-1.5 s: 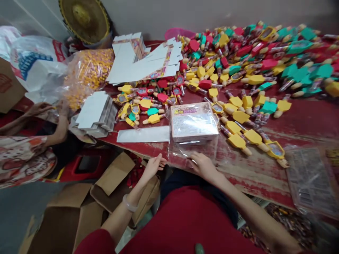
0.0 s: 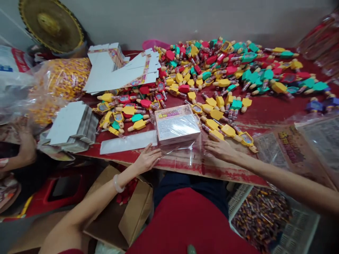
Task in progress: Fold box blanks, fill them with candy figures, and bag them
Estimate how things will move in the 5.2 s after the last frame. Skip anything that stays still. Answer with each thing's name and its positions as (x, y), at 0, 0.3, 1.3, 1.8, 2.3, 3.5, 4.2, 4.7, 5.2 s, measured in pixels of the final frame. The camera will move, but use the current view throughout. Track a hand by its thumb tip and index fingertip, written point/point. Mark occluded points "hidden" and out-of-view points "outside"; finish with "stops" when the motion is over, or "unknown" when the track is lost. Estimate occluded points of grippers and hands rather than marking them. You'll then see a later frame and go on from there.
pink printed box in clear bag: (177, 128) (179, 136) (267, 193) (291, 163) (280, 157) stops
white folding display box: (127, 73) (127, 73) (127, 73) (127, 73) (123, 66) (242, 81) (183, 106) (183, 119) (178, 115)
left hand: (157, 159)/(163, 157) (148, 152)/(153, 156) (217, 167)/(226, 150) (186, 130)/(189, 123) (148, 82)/(149, 77) (178, 90)/(180, 89) (206, 135)/(198, 136) (205, 128)/(205, 120) unknown

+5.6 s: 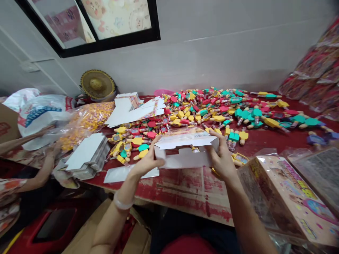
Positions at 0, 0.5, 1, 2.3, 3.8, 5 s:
white folding display box: (185, 146) (184, 149) (187, 147) (176, 117) stops
pink cardboard insert: hidden hidden hidden hidden (174, 167) (178, 151)
left hand: (166, 157)/(161, 138) (161, 148)/(164, 138) (171, 147)/(163, 140) unknown
right hand: (206, 142)/(210, 131) (206, 149)/(204, 140) (204, 146)/(207, 139) (195, 169)/(193, 160) (192, 168)/(190, 167) unknown

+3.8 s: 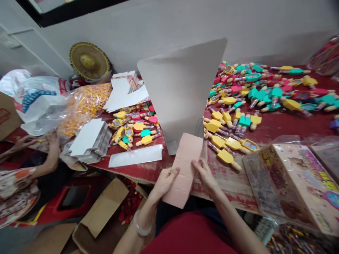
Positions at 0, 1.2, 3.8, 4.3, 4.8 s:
white folding display box: (181, 99) (181, 100) (201, 93) (194, 98) (185, 104)
pink cardboard insert: (183, 170) (185, 141) (168, 148) (185, 144) (185, 144)
yellow candy figure: (226, 157) (226, 157) (169, 138) stops
left hand: (181, 168)/(180, 179) (167, 145)/(167, 143) (196, 154)/(196, 150) unknown

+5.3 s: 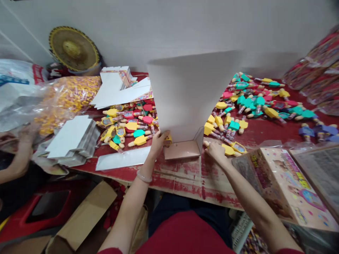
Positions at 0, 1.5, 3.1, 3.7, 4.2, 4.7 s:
white folding display box: (185, 106) (185, 104) (197, 100) (192, 103) (169, 106) (174, 107)
pink cardboard insert: (182, 150) (182, 150) (182, 150) (182, 150) (184, 140) (188, 143)
yellow candy figure: (208, 144) hidden hidden hidden (166, 144) (168, 144)
yellow candy figure: (228, 150) hidden (172, 158) (171, 153) (167, 150) (169, 150)
left hand: (169, 131)/(168, 132) (172, 133)/(164, 125) (169, 133)/(166, 133) (168, 131)/(166, 130) (161, 132)/(159, 133) (163, 131)/(160, 132)

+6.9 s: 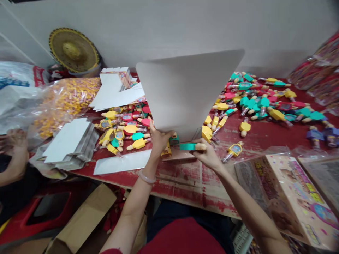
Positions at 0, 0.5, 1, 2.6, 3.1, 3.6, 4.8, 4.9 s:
white folding display box: hidden (182, 105) (170, 107) hidden (123, 101) (17, 181) (46, 170) (44, 167)
pink cardboard insert: hidden hidden (185, 146) hidden (176, 146) (126, 173) (134, 168) (134, 167)
yellow candy figure: hidden hidden hidden hidden (143, 151) (83, 197) (97, 187) (99, 186)
yellow candy figure: hidden hidden hidden hidden (148, 158) (88, 203) (101, 194) (104, 193)
yellow candy figure: hidden (167, 151) (168, 148) hidden (153, 163) (97, 208) (109, 200) (111, 199)
green candy figure: hidden (174, 139) (175, 134) hidden (155, 142) (101, 181) (111, 175) (112, 174)
green candy figure: (188, 147) (174, 145) (176, 141) hidden (160, 148) (107, 185) (116, 179) (118, 178)
green candy figure: hidden hidden (230, 109) (176, 151) (166, 154) (113, 189) (123, 184) (125, 183)
red candy figure: hidden hidden hidden hidden hidden hidden (141, 132) (150, 136)
right hand: (194, 153)/(192, 147) (181, 150)/(178, 144) (231, 112)/(234, 107) (181, 153)/(175, 148) (200, 131)/(201, 126) (127, 137)/(123, 126) (149, 135)/(149, 134) (159, 138)/(160, 137)

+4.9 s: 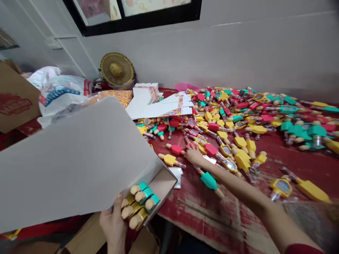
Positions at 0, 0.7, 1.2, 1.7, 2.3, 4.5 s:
white folding display box: (87, 169) (158, 133) (165, 126) (166, 125) (167, 124) (166, 133)
pink cardboard insert: (163, 184) (189, 181) (192, 179) (193, 181) (193, 182) (192, 175)
yellow candy figure: (129, 200) (161, 176) (162, 172) (163, 169) hidden hidden
yellow candy figure: (132, 209) (163, 184) (165, 177) (165, 177) (165, 174) hidden
yellow candy figure: (139, 219) (166, 194) (168, 186) (168, 184) (169, 183) hidden
green candy figure: (141, 188) (170, 170) (173, 165) (173, 162) (175, 163) (172, 166)
green candy figure: (147, 194) (174, 178) (176, 172) (175, 169) (177, 171) (175, 174)
green candy figure: (153, 202) (179, 187) (181, 180) (179, 176) (181, 179) (179, 182)
red candy figure: (176, 150) (193, 171) (182, 162) (180, 157) (180, 160) (182, 162)
red candy figure: (211, 150) (211, 150) (211, 150) (211, 150) (211, 150) (189, 154)
left hand: (122, 194)/(121, 196) (161, 165)/(158, 167) (164, 163)/(161, 168) (165, 159)/(164, 163) (163, 159)/(154, 155) (165, 164)/(150, 156)
right hand: (186, 154)/(186, 153) (192, 173)/(190, 169) (184, 167)/(181, 162) (183, 166)/(181, 160) (186, 168)/(184, 161) (207, 147)/(211, 144)

